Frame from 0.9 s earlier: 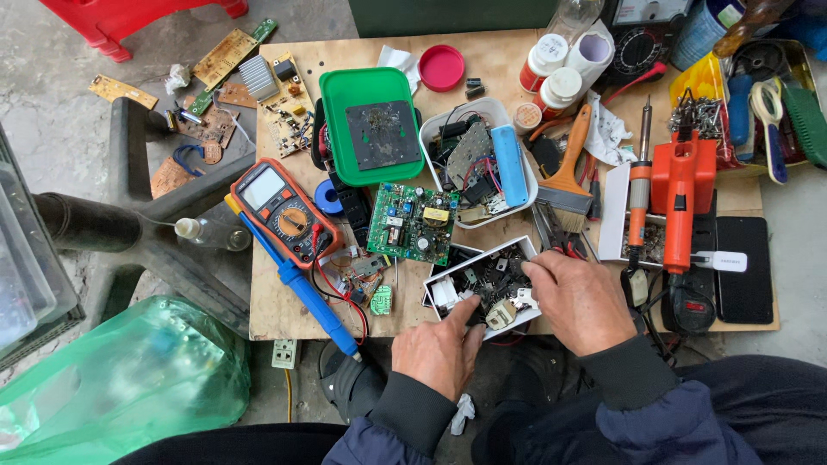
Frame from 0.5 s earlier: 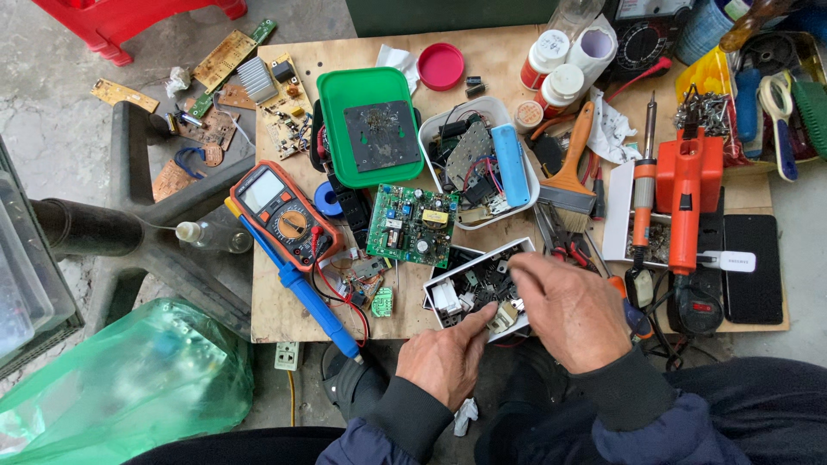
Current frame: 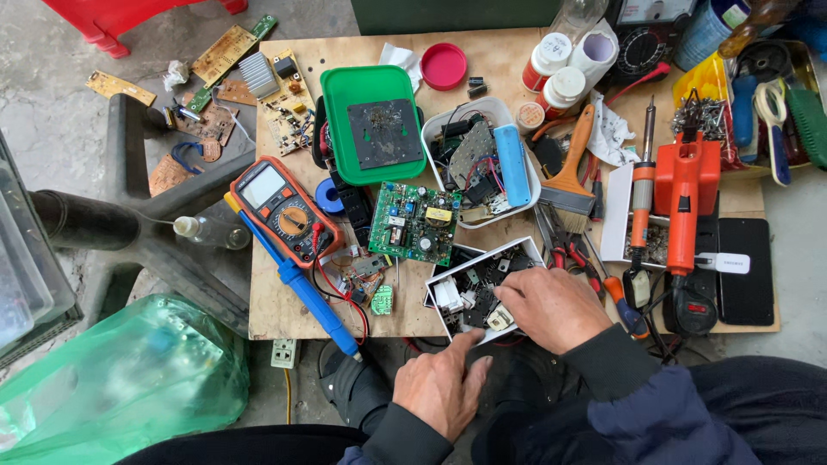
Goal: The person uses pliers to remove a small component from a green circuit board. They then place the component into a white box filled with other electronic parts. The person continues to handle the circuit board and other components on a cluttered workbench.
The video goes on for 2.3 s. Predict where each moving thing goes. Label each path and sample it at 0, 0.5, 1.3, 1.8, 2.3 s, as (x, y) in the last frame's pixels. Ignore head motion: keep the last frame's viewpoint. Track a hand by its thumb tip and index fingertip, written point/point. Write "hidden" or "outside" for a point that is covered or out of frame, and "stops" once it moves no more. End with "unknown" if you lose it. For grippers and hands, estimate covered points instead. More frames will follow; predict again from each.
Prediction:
small electronic component with metal legs: hidden hidden hidden (508, 291) (493, 302)
left hand: (487, 362)/(478, 333) (501, 369)/(488, 324) (492, 372)/(479, 322) (482, 350)/(477, 316) (474, 305)/(479, 305)
right hand: (497, 288)/(504, 302) (491, 295)/(494, 301) (512, 278)/(520, 287) (520, 276)/(524, 295) (508, 295)/(504, 300)

